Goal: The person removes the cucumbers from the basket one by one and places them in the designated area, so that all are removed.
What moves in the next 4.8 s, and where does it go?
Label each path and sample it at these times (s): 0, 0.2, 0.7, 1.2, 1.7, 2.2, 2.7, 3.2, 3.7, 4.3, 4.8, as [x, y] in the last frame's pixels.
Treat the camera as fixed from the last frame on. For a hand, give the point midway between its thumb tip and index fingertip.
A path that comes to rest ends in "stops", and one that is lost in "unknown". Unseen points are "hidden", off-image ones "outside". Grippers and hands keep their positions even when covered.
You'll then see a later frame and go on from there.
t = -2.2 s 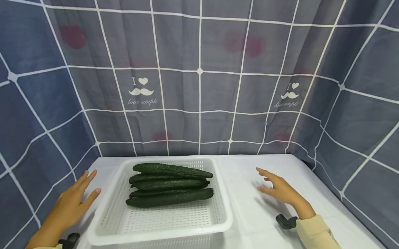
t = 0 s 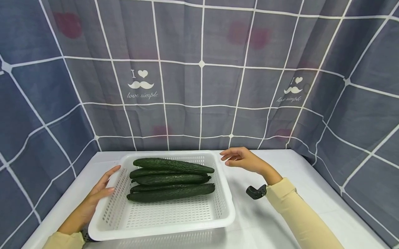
dark green cucumber: [174, 165] [174, 165] [174, 165] [174, 165] [174, 165] [174, 165] [174, 165] [173, 164] [174, 164] [174, 158] [176, 157]
right hand: [222, 161] [218, 159] [207, 156] [199, 156] [190, 157] [184, 157] [178, 161] [177, 166] [177, 166] [179, 160] [184, 158]

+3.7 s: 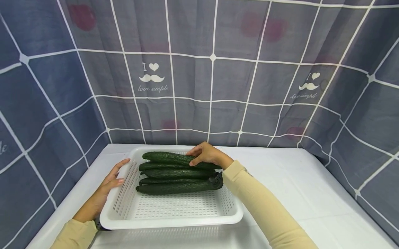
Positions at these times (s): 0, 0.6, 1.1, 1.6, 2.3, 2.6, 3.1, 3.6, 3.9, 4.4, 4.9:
dark green cucumber: [182, 159] [183, 154] [185, 152] [187, 154] [202, 155] [209, 157] [222, 158] [234, 156] [241, 156] [254, 157] [262, 159]
right hand: [186, 161] [188, 156] [192, 153] [197, 155] [213, 157] [221, 158] [234, 159] [245, 158] [253, 158] [265, 160] [273, 161]

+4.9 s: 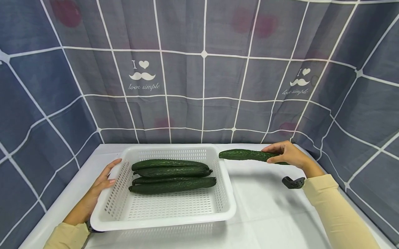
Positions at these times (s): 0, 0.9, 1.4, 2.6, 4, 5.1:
dark green cucumber: [254, 156] [259, 163] [254, 165] [251, 163] stops
right hand: [265, 157] [265, 166] [260, 167] [254, 165] [245, 160] [233, 167]

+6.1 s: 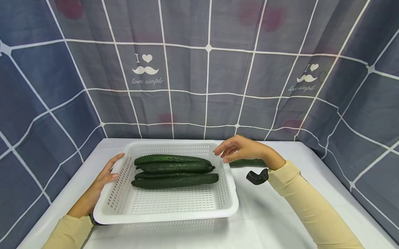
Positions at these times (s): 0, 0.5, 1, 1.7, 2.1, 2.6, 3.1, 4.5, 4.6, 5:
dark green cucumber: [175, 182] [175, 182] [175, 182] [175, 182] [175, 182] [175, 182] [174, 183] [174, 173] [174, 172] [176, 167]
right hand: [218, 160] [204, 160] [195, 163] [184, 171] [181, 176] [182, 182] [181, 185] [185, 172] [186, 171] [194, 165]

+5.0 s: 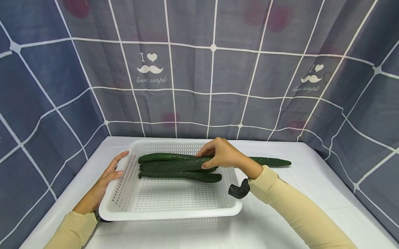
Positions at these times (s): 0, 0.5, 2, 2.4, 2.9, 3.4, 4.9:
dark green cucumber: [180, 165] [193, 161] [239, 161] [248, 164] [254, 166] [255, 167] [266, 164]
right hand: [198, 164] [215, 160] [257, 165] [265, 168] [270, 171] [270, 173] [278, 166]

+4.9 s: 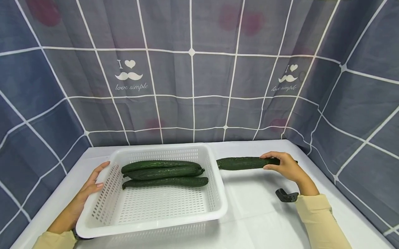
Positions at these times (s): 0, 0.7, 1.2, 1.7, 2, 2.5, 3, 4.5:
dark green cucumber: [251, 163] [247, 168] [245, 169] [245, 169] [245, 169] [245, 169] [244, 170] [241, 174]
right hand: [262, 165] [257, 169] [252, 170] [251, 170] [251, 170] [251, 169] [251, 168] [232, 166]

